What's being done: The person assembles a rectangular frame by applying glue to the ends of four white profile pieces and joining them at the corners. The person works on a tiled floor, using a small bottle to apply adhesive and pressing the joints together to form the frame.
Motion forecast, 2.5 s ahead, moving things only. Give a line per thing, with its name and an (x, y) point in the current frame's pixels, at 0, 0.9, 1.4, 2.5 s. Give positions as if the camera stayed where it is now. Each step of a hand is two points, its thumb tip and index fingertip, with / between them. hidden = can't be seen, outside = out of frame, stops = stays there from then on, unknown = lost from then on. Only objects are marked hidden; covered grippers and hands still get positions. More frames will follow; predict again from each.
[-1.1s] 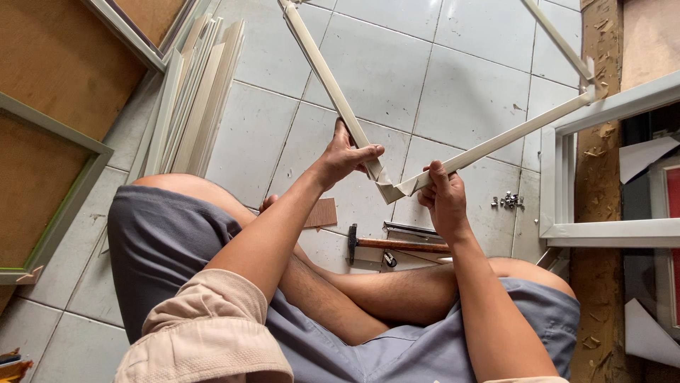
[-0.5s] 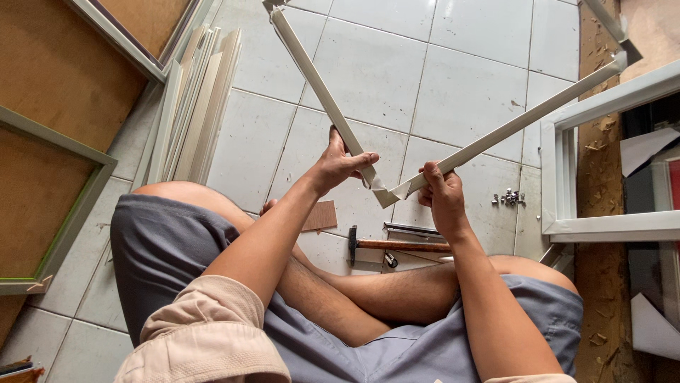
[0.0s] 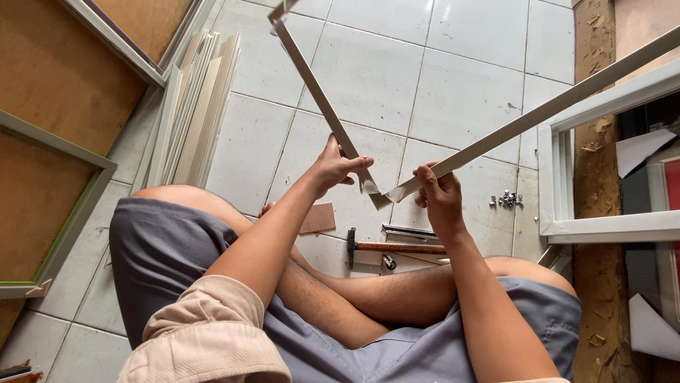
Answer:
white rectangular frame: (382, 200) (433, 153) (374, 145) (374, 178)
small white glue bottle: hidden hidden (422, 185) (402, 183)
left hand: (374, 161)/(351, 144) (439, 164)/(453, 126) (351, 77)/(341, 53) (314, 136)/(309, 130)
right hand: (423, 165)/(418, 170) (405, 157)/(410, 162) (440, 188)/(452, 167) (395, 188)/(399, 180)

